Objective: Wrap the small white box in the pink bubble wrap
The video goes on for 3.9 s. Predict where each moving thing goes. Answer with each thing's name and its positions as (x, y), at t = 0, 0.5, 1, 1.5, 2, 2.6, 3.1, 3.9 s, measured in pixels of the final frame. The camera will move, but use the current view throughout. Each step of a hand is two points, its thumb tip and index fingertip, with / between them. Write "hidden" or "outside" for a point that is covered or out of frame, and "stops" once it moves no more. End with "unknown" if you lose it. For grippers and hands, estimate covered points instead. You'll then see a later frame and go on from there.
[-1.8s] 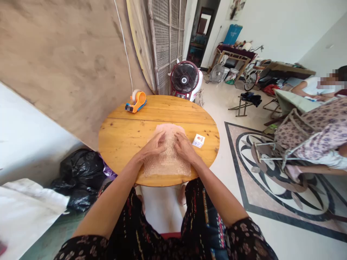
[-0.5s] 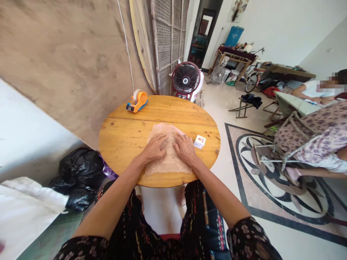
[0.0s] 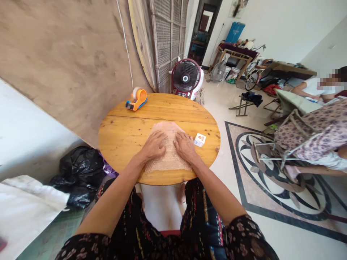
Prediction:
small white box: (200, 140) (200, 140) (200, 140) (200, 140) (200, 140) (200, 140) (199, 139) (172, 145)
left hand: (162, 147)/(168, 136) (164, 146)/(169, 140) (170, 152)/(170, 140) stops
right hand: (175, 141)/(175, 135) (176, 139)/(177, 134) (177, 139)/(177, 134) (178, 139)/(176, 134) (177, 140)/(175, 132) (179, 153)/(175, 145) (200, 144)/(201, 132) (173, 151)/(170, 142)

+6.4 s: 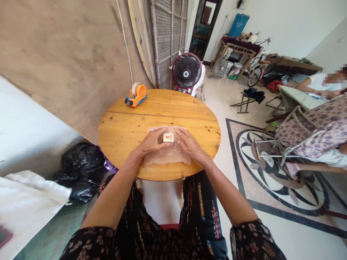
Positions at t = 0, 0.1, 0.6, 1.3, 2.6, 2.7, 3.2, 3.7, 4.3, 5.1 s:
pink bubble wrap sheet: (167, 146) (167, 146) (167, 146) (166, 146) (169, 138) stops
right hand: (179, 142)/(175, 132) (178, 141)/(174, 131) (177, 142)/(173, 133) (174, 167)/(171, 150) (177, 134)/(173, 138) (177, 134)/(173, 137) (176, 133)/(173, 135) (176, 133)/(175, 136) (176, 134)/(178, 138) (176, 134)/(172, 131)

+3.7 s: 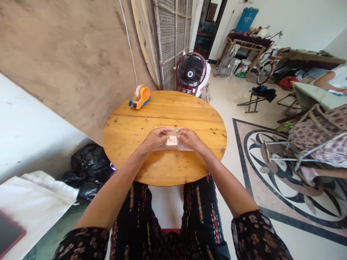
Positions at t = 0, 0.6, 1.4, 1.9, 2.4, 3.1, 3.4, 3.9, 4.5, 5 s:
left hand: (169, 138)/(172, 131) (169, 137)/(172, 133) (169, 137)/(172, 132) (169, 138)/(172, 134) (159, 141)/(157, 145) (159, 143)/(153, 144) (161, 144)/(155, 145) (162, 140)/(158, 144) (162, 141)/(154, 129) (164, 140)/(157, 127)
right hand: (179, 136)/(178, 139) (179, 137)/(181, 141) (179, 137)/(175, 135) (171, 140)/(170, 139) stops

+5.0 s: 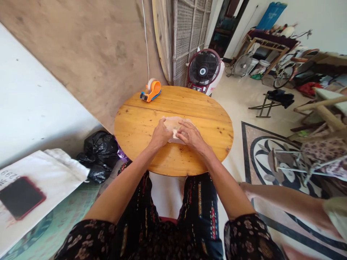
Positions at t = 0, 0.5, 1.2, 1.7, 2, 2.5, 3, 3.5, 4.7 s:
pink bubble wrap sheet: (175, 129) (175, 128) (176, 128) (178, 129) (179, 129) (179, 129) (179, 129) (185, 133) (185, 133)
left hand: (170, 133)/(165, 120) (175, 131)/(166, 124) (174, 131)/(173, 132) (178, 131)/(177, 134) (177, 133)/(179, 135) (175, 137)/(180, 138) (175, 137)/(181, 138) (174, 138)/(182, 138) (174, 139)/(181, 141)
right hand: (177, 135)/(177, 135) (177, 135)/(177, 134) (178, 135)/(177, 134) (177, 135)/(176, 134) (177, 135)/(177, 133) (178, 137)/(179, 132) (179, 138)/(181, 131) (192, 136)/(192, 134) (190, 136)/(190, 141)

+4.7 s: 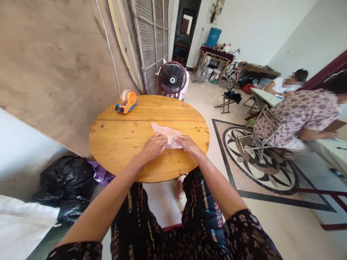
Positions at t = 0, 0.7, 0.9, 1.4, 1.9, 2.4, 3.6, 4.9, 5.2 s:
pink bubble wrap sheet: (170, 137) (170, 138) (170, 136) (168, 134) (165, 133) (162, 129) (168, 134) (164, 132) (164, 132)
left hand: (161, 145)/(167, 145) (161, 144)/(167, 145) (161, 144)/(167, 145) (161, 144)/(169, 145) (162, 144)/(169, 144) (166, 143)/(165, 139) (162, 141)/(163, 135) (161, 124)/(157, 125) (159, 124)/(157, 125)
right hand: (175, 138)/(176, 143) (176, 138)/(175, 136) (175, 137)/(173, 134) (170, 135)/(168, 132) (167, 134)/(163, 132) (163, 130)/(161, 125) (168, 143)/(163, 142) (167, 145)/(166, 146) (168, 145)/(165, 144)

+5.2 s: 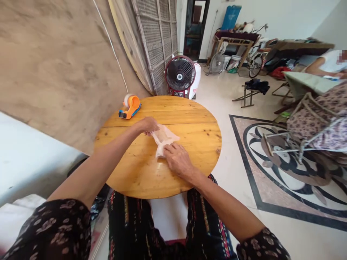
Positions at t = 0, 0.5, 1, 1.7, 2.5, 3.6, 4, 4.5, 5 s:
left hand: (158, 130)/(157, 132) (159, 131)/(157, 132) (161, 127)/(159, 127) (163, 136)/(165, 136) (162, 144)/(165, 141) (163, 150)/(162, 140) (164, 150)/(164, 137) (165, 149)/(169, 130) (164, 149)/(171, 136)
right hand: (166, 155)/(164, 154) (167, 155)/(164, 155) (167, 155)/(164, 156) (167, 154)/(164, 154) (169, 153)/(165, 153) (169, 151)/(166, 150) (170, 133)/(169, 124) (170, 127)/(171, 128) (173, 127)/(170, 129)

